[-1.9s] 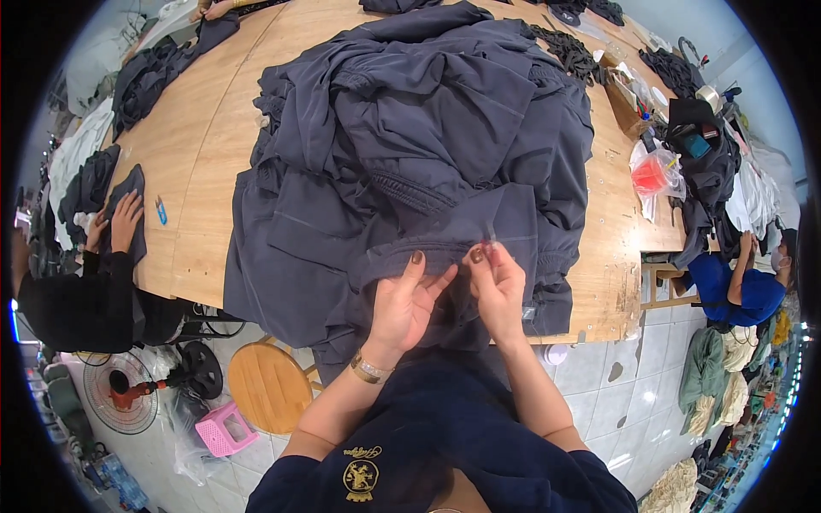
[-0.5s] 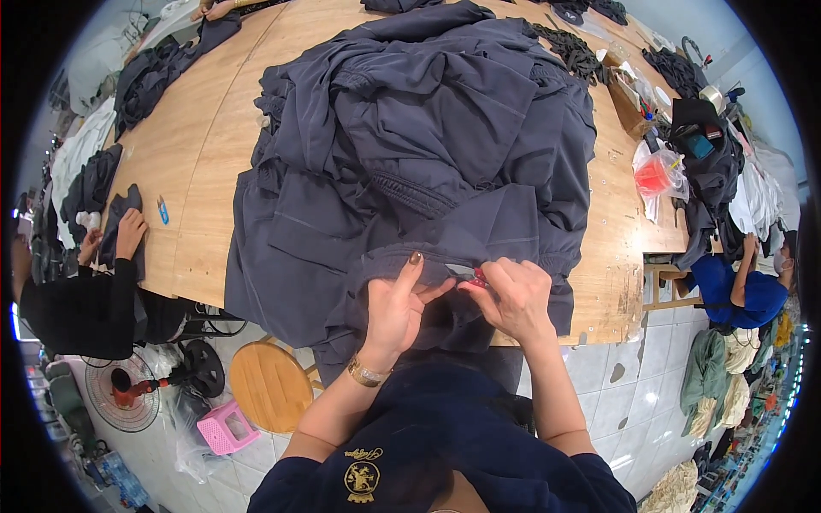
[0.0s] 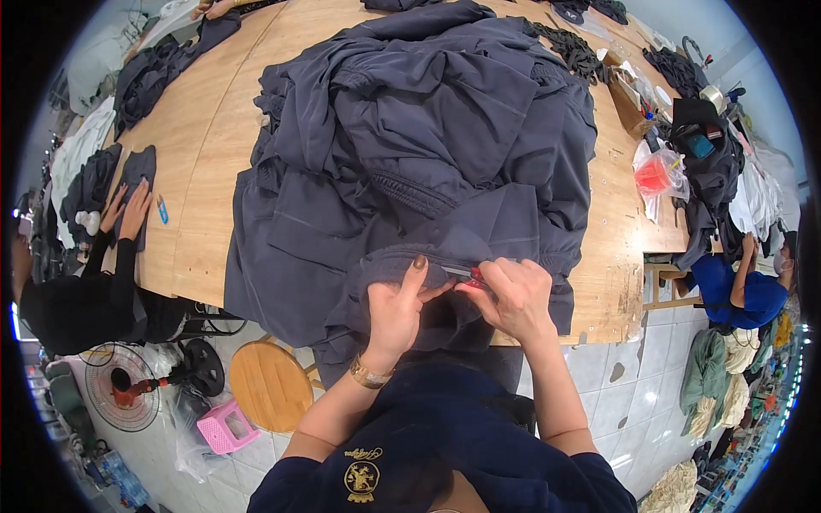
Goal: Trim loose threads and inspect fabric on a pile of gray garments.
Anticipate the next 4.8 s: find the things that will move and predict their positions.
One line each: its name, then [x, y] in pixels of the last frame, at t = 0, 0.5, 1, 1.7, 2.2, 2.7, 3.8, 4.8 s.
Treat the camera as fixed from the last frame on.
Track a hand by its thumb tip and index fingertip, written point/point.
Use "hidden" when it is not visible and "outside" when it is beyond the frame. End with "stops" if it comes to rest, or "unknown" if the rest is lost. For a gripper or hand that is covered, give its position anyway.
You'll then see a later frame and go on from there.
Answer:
red-handled thread snips: [470, 272] [461, 281] [467, 275] [475, 269] [470, 268] [467, 266] [537, 256] [469, 275]
right hand: [459, 290]/[488, 281] [466, 283]/[464, 258] [469, 273]/[474, 255] [463, 282]/[485, 275] [458, 281]/[483, 274] [456, 281]/[482, 272] [511, 252]/[513, 255] [454, 287]/[480, 284]

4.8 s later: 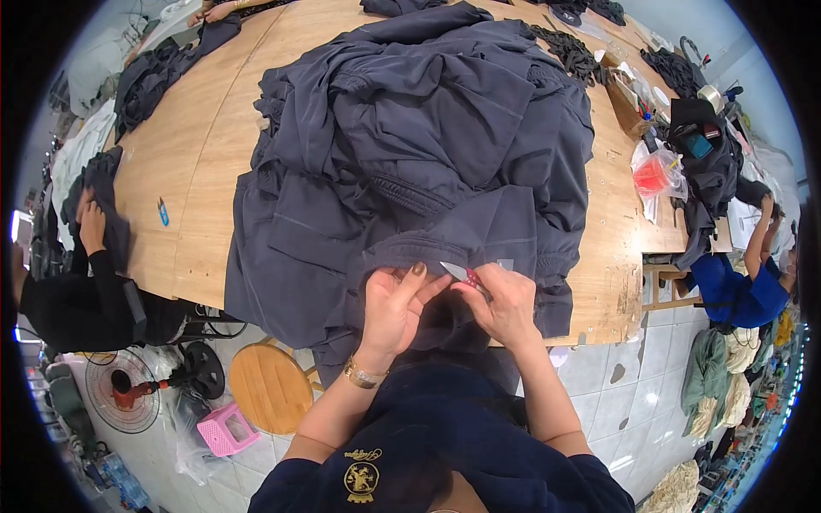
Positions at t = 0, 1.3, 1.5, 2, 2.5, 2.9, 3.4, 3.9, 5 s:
red-handled thread snips: [467, 276] [460, 255] [490, 241] [476, 267] [542, 193] [538, 201] [521, 262] [601, 250] [449, 266]
gray elastic-waist pants: [439, 274] [438, 274] [441, 274] [438, 275] [430, 260] [436, 253] [449, 254] [435, 265] [430, 257]
left hand: [420, 265]/[428, 249] [412, 266]/[435, 263] [409, 266]/[430, 262] [395, 246]/[429, 247] [339, 205]/[361, 203] [372, 250]/[357, 227] [465, 237]/[460, 234] [334, 186]/[343, 178] [380, 262]/[402, 254]
right hand: [452, 288]/[478, 285] [449, 255]/[459, 249] [469, 238]/[474, 237] [449, 273]/[474, 253] [524, 208]/[526, 199] [521, 212]/[519, 203] [499, 244]/[511, 236] [587, 239]/[574, 241] [422, 265]/[428, 249]

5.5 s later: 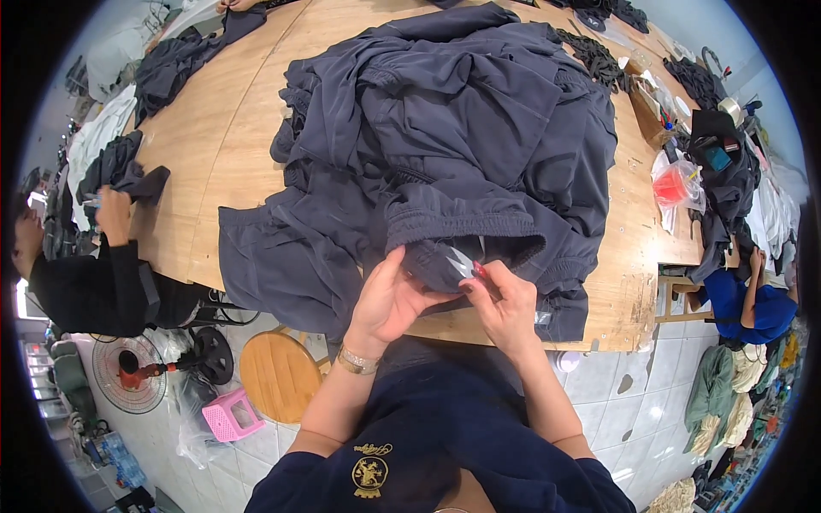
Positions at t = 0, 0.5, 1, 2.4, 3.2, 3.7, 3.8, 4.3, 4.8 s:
red-handled thread snips: [472, 268] [466, 272] [475, 259] [503, 241] [516, 170] [527, 197] [539, 194] [473, 237] [478, 208]
gray elastic-waist pants: [452, 250] [453, 250] [451, 249] [450, 249] [449, 256] [435, 259] [434, 258] [431, 257] [428, 251]
left hand: [399, 244]/[436, 237] [393, 243]/[432, 238] [399, 243]/[433, 239] [401, 247]/[423, 240] [411, 259]/[425, 253] [337, 227]/[388, 217] [340, 221]/[392, 211] [381, 224]/[418, 212] [412, 246]/[399, 219]
right hand: [459, 281]/[479, 283] [449, 285]/[482, 285] [460, 272]/[485, 271] [476, 248]/[505, 237] [483, 186]/[501, 191] [517, 202]/[513, 193] [513, 205]/[511, 200] [436, 254]/[451, 236] [434, 238]/[460, 233]

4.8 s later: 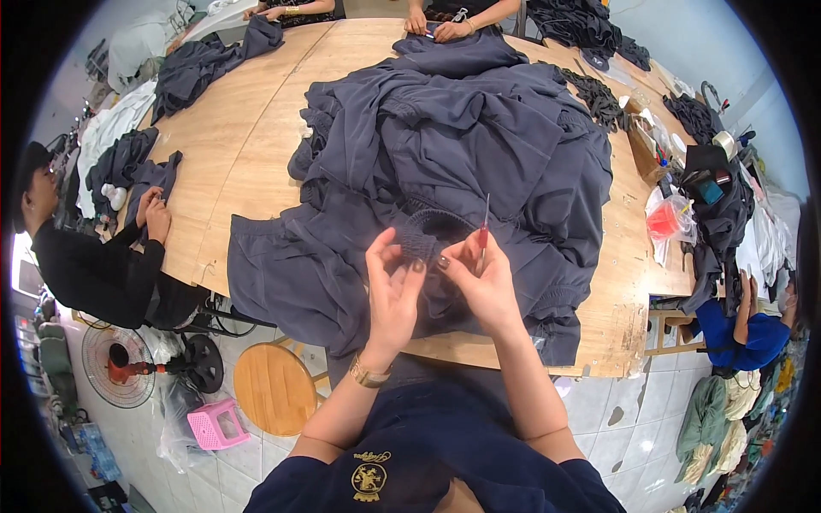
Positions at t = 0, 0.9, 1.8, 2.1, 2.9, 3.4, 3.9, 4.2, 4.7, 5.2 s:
red-handled thread snips: [482, 235] [461, 237] [448, 274] [488, 250] [493, 236] [507, 228] [514, 228] [499, 245] [520, 251] [511, 253]
gray elastic-waist pants: [434, 272] [436, 277] [433, 281] [440, 294] [434, 293] [442, 291] [440, 287] [437, 288] [454, 298] [455, 297]
left hand: [420, 267]/[409, 241] [399, 264]/[397, 264] [394, 263]/[393, 270] [423, 256]/[414, 233] [395, 226]/[414, 230] [425, 265]/[422, 226] [404, 238]/[414, 220] [404, 234]/[409, 217] [462, 282]/[443, 267] [453, 272]/[436, 252]
right hand: [440, 261]/[465, 257] [449, 256]/[457, 260] [447, 287]/[469, 287] [467, 266]/[484, 259] [464, 263]/[477, 244] [474, 253]/[498, 246] [484, 246]/[502, 240] [471, 271]/[487, 251] [481, 271]/[497, 257] [483, 272]/[496, 257]

